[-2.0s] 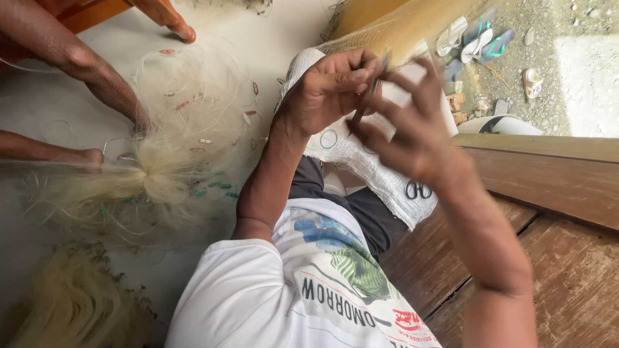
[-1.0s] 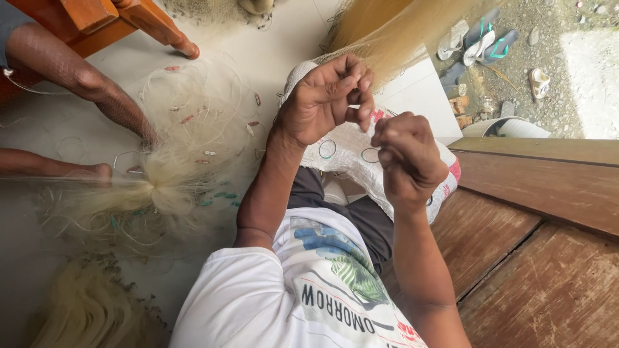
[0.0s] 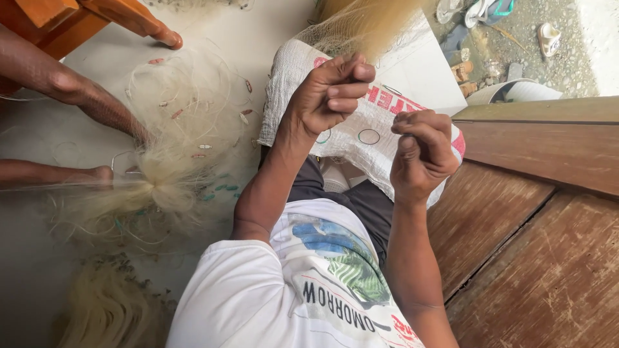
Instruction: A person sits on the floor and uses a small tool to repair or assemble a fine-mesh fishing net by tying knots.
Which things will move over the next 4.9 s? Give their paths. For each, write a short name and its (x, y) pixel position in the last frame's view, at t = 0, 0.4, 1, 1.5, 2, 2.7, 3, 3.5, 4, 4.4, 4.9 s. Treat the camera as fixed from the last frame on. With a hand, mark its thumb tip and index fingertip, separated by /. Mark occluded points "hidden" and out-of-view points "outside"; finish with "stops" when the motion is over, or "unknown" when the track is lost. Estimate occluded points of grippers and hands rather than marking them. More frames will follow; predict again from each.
dark netting needle: hidden hidden hidden hidden (418, 140) (406, 163) (393, 174) (389, 183) (488, 131) (469, 129) (448, 126)
golden fine-mesh fishing net: (372, 25) (372, 24) (374, 28) (369, 29) (372, 31) (362, 37) (372, 40) (374, 47) (374, 25) (370, 24) (376, 25)
left hand: (351, 60)/(355, 66) (352, 71)/(385, 52) (375, 103)/(378, 99) (378, 99)/(376, 100) (374, 101)/(374, 102) (363, 106)/(365, 102) (366, 112)/(368, 107) (366, 116)/(368, 113) (358, 75)/(361, 72) (358, 81)/(363, 82) (338, 74)/(337, 75)
right hand: (405, 138)/(401, 131) (406, 142)/(404, 132) (383, 156)/(386, 149) (460, 188)/(466, 177) (406, 133)/(412, 127) (394, 158)/(394, 150) (383, 169)/(379, 161) (379, 176)/(374, 169) (470, 125)/(468, 125) (519, 29)/(527, 25) (431, 125)/(427, 127)

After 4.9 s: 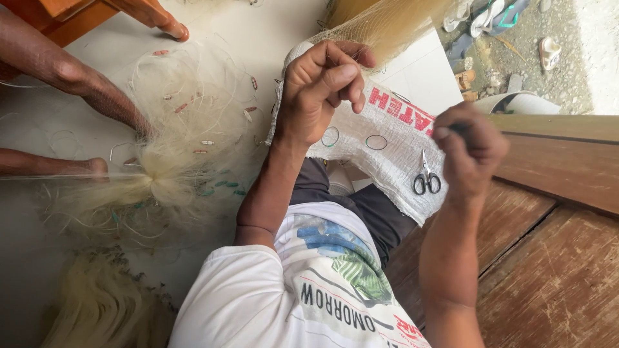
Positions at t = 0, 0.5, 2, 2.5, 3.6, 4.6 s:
dark netting needle: (458, 130) (418, 145) (418, 158) (404, 145) hidden (433, 52)
golden fine-mesh fishing net: (392, 26) (404, 26) (422, 28) (398, 22) (408, 28) (409, 6)
left hand: (351, 74)/(350, 75) (358, 37)/(369, 35) (371, 32)/(408, 38) (379, 50)/(388, 69) (370, 65)/(369, 89) (370, 69)/(371, 98)
right hand: (440, 129)/(437, 130) (397, 142)/(397, 136) (399, 156)/(403, 150) (383, 144)/(385, 138) (408, 73)/(427, 60) (398, 38)/(414, 22)

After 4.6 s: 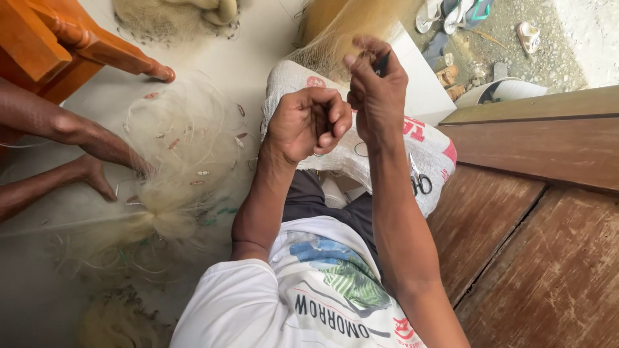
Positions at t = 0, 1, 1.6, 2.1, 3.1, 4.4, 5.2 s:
dark netting needle: (382, 64) (412, 144) (415, 155) (405, 143) (462, 133) (426, 82) (442, 97)
golden fine-mesh fishing net: (348, 29) (363, 48) (359, 48) (357, 58) (359, 40) (360, 4) (370, 4)
left hand: (327, 90)/(333, 115) (366, 87)/(384, 98) (364, 81)/(380, 73) (337, 97)/(344, 73) (265, 109)/(261, 117) (243, 121)/(248, 124) (254, 93)/(260, 104)
right hand: (347, 57)/(360, 40) (396, 131)/(396, 129) (395, 132)/(400, 133) (385, 128)/(387, 128) (434, 123)/(438, 118) (395, 69)/(398, 69) (408, 82)/(412, 83)

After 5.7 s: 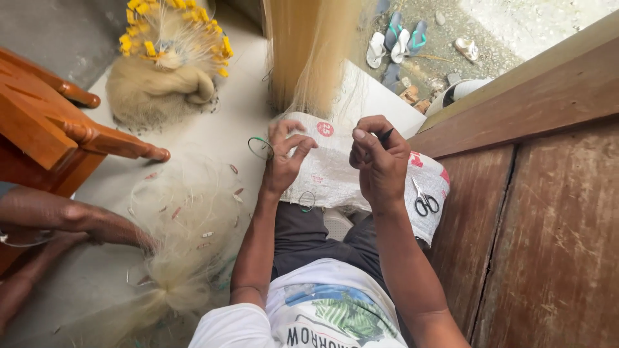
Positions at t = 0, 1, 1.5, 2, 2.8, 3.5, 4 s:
dark netting needle: (385, 136) (376, 145) (370, 155) (399, 157) (380, 154) (355, 161) (355, 157)
golden fine-mesh fishing net: (319, 58) (313, 56) (316, 60) (315, 58) (304, 57) (301, 73) (280, 89)
left hand: (314, 142)/(317, 148) (281, 142)/(271, 147) (309, 120)/(298, 137) (313, 119)/(303, 113) (281, 103)/(322, 120) (272, 131)/(292, 120) (286, 139)/(285, 133)
right hand: (357, 133)/(360, 136) (348, 140)/(350, 140) (343, 152)/(344, 154) (373, 154)/(374, 156) (354, 153)/(355, 157) (330, 160)/(331, 165) (331, 158)/(332, 160)

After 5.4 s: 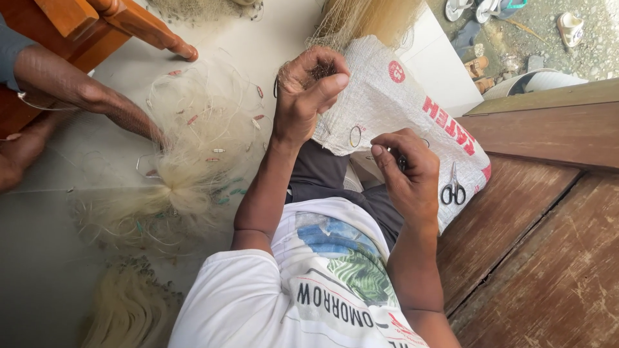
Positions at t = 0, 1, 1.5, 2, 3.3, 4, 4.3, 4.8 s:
dark netting needle: (399, 161) (390, 173) (394, 171) (399, 183) (369, 78) (358, 87) (382, 112) (386, 85)
golden fine-mesh fishing net: (363, 21) outside (379, 3) (380, 6) (351, 11) (356, 15) stops
left hand: (342, 81)/(342, 73) (342, 79)/(327, 68) (354, 78)/(356, 64) (351, 98)/(361, 93) (346, 81)/(355, 85) (359, 83)/(363, 94) (362, 79)/(369, 83) (362, 85)/(366, 91)
right hand: (372, 149)/(372, 143) (364, 160)/(359, 157) (367, 158)/(363, 156) (372, 170)/(366, 165) (377, 76)/(365, 64) (350, 91)/(350, 68) (383, 148)/(387, 138) (388, 86)/(382, 71)

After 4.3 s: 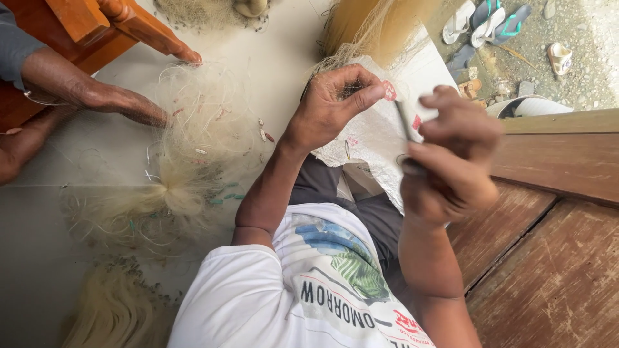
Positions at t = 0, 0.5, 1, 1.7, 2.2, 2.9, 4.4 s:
dark netting needle: (404, 128) (403, 100) (401, 99) (451, 124) (420, 111) (454, 116) (383, 199)
golden fine-mesh fishing net: (382, 31) (382, 31) (382, 32) (378, 35) (382, 39) (388, 41) (403, 53)
left hand: (381, 93)/(386, 96) (382, 99)/(384, 104) (385, 99)/(384, 107) (383, 95)/(381, 100) (382, 99)/(380, 99) (373, 111)/(371, 113) (364, 131)/(363, 130)
right hand: (403, 162)/(407, 153) (405, 102)/(400, 86) (405, 102)/(410, 93) (462, 142)/(472, 131) (400, 109)/(409, 93) (428, 94)/(430, 94) (370, 194)/(365, 188)

